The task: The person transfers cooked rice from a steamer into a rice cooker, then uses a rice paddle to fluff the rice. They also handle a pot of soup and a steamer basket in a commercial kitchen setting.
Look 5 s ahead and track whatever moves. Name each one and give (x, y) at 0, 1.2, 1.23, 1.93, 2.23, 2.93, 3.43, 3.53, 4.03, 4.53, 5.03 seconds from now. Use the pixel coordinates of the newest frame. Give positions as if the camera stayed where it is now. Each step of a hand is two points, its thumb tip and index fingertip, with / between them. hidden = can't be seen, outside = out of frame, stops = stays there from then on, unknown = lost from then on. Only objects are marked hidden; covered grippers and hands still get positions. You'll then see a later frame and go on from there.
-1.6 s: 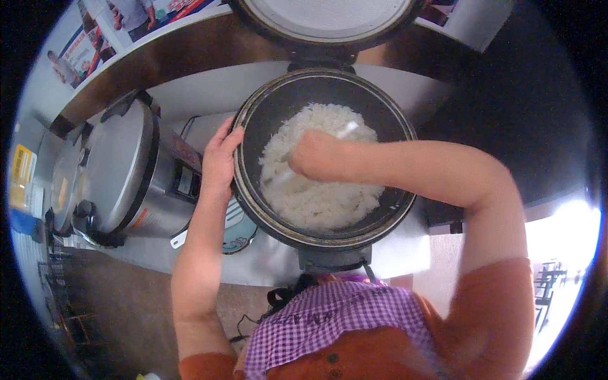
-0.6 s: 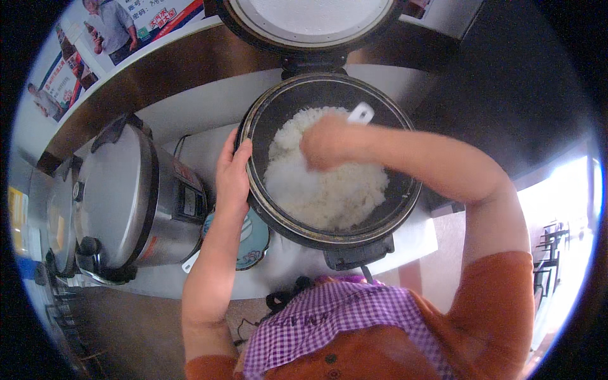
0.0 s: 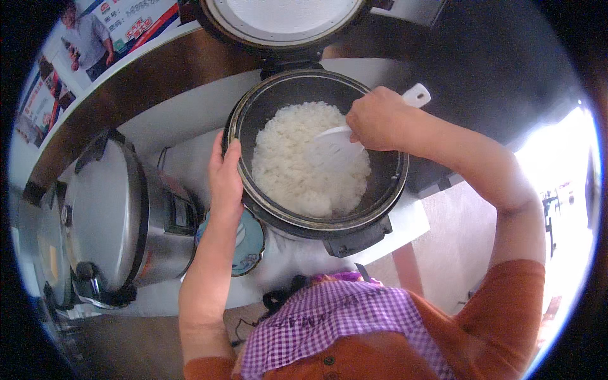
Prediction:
white slotted rice paddle: (359, 131) (371, 116) (373, 98) (345, 141) (306, 129) (328, 151) (346, 94) (363, 103) (375, 98) (342, 163) (289, 268)
hinged rice cooker lid: (283, 13) (283, 13) (283, 13) (283, 13) (283, 13) (283, 13) (283, 13) outside (306, 5) (342, 27) (330, 77)
left hand: (234, 142)/(231, 130) (227, 142)/(223, 132) (227, 142)/(223, 132) (237, 141)/(228, 128) (237, 142)/(230, 128) (232, 146)/(224, 131) outside outside outside outside (409, 169)/(426, 8)
right hand: (357, 150)/(367, 138) (363, 120)/(364, 118) (359, 105)/(361, 104) (342, 142)/(346, 142) (307, 137)/(309, 134) (342, 149)/(340, 147) (346, 107)/(348, 104) (365, 122)/(365, 117) (376, 112)/(378, 107) (340, 172)/(345, 168) (308, 272)/(315, 266)

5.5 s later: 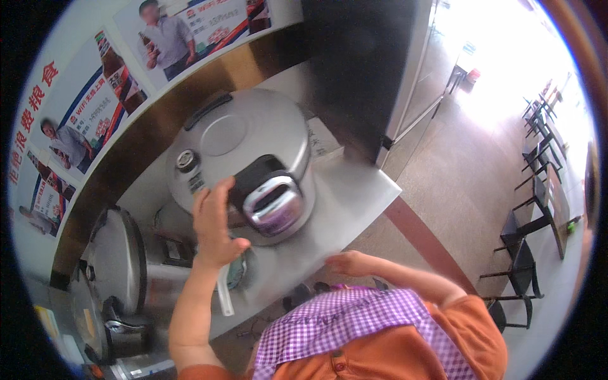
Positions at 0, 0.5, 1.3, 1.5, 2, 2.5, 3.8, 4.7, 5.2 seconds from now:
left hand: (252, 244)/(225, 183) (269, 143)/(227, 139) (453, 98)/(447, 96) (415, 93)/(405, 94) (423, 109)/(418, 119) (401, 154)/(394, 156) (294, 165)/(282, 167) (389, 84)/(385, 89) (350, 78)/(347, 83)
right hand: (333, 272)/(326, 261) (446, 238)/(440, 232) (482, 149)/(479, 150) (460, 92)/(456, 92) (426, 79)/(424, 79) (420, 23)/(403, 20) (417, 27)/(406, 28) (413, 35)/(408, 36) (384, 43)/(382, 44)

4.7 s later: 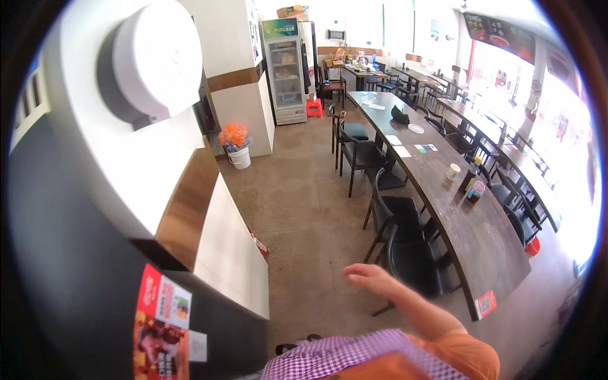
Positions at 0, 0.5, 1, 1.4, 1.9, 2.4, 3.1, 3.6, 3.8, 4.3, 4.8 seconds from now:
left hand: (256, 320)/(257, 317) (264, 263)/(263, 264) (235, 192)/(229, 197) (188, 163)/(182, 169) (136, 175)/(132, 183) (98, 173)/(96, 175) (80, 164)/(78, 163) (75, 166)/(75, 167) (69, 170)/(68, 172) (65, 173)/(65, 174) (57, 180)/(57, 181)
right hand: (351, 279)/(344, 273) (362, 225)/(364, 224) (295, 148)/(293, 147) (246, 153)/(249, 155) (171, 169)/(171, 171) (123, 182)/(125, 184) (107, 168)/(107, 170) (91, 169)/(90, 171) (82, 169)/(80, 171) (77, 162)/(77, 163) (67, 173)/(67, 174)

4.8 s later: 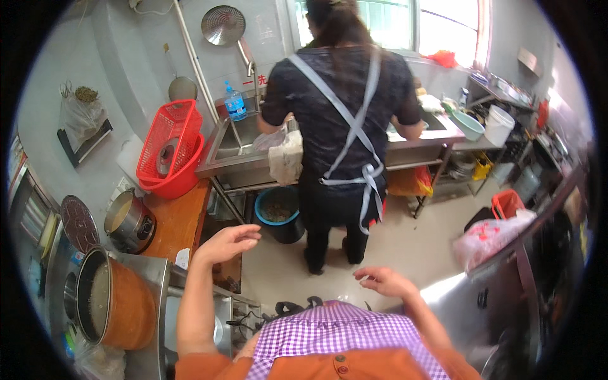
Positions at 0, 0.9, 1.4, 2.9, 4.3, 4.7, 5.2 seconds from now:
large orange inner pot with dark interior: (114, 302) hidden hidden (115, 329) (169, 232) (166, 229) (165, 229)
clump of cooked rice: hidden hidden hidden (105, 324) (105, 324) (179, 231) (155, 201)
left hand: (254, 245)/(259, 231) (227, 161)/(232, 159) (301, 106)/(306, 109) (114, 364)/(116, 366) (151, 260)/(144, 262) (152, 259)/(146, 259) (152, 261)/(140, 260)
right hand: (364, 283)/(358, 275) (321, 103)/(323, 101) (337, 85)/(332, 91) (154, 200)/(148, 204) (164, 245)/(175, 246) (172, 266)/(179, 270) (167, 217)/(165, 219)

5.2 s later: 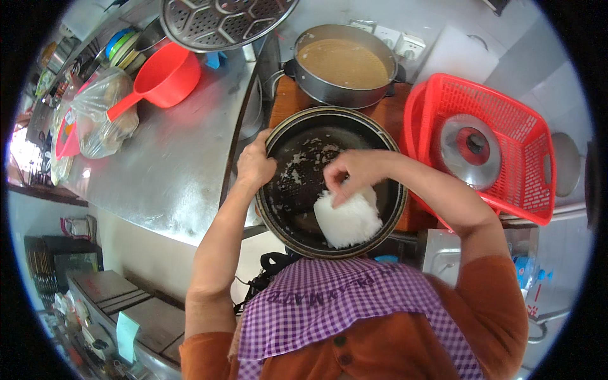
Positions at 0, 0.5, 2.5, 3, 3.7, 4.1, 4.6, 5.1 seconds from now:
clump of cooked rice: (347, 218) (354, 220) (366, 70) (351, 49) (341, 64) (342, 65) (351, 58) (354, 66)
left hand: (269, 159)/(270, 132) (340, 182)/(344, 205) (348, 47)/(363, 64) (341, 42)/(337, 46) (324, 35)/(317, 40) (327, 53)/(312, 36) (349, 65)/(341, 50) (344, 61)/(341, 40)
right hand: (338, 207)/(342, 192) (351, 219)/(363, 167) (354, 57)/(344, 53) (354, 47)/(355, 33) (350, 64)/(351, 50) (355, 82)/(349, 68) (353, 59)/(350, 47) (364, 50)/(369, 42)

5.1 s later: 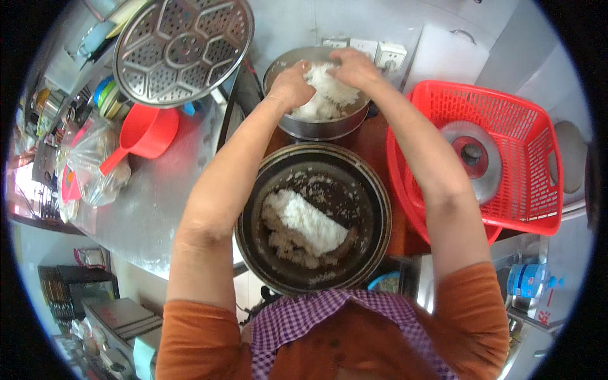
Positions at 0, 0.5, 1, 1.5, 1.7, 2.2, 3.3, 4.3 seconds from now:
slab of cooked rice: (308, 222) (306, 222) (314, 216) (303, 191) (302, 72) (318, 68) (329, 69) (309, 94)
left hand: (310, 87)/(305, 63) (286, 203)/(278, 191) (290, 198)/(289, 194) (298, 157)/(302, 144) (300, 44)/(305, 36) (325, 72)/(309, 42) (322, 83)/(326, 53) (310, 75)/(304, 81)
right hand: (328, 70)/(334, 59) (295, 220)/(304, 182) (321, 210)/(310, 192) (309, 178)/(319, 138) (315, 57)/(325, 37) (337, 72)/(331, 47) (339, 67)/(332, 50) (330, 115)/(322, 91)

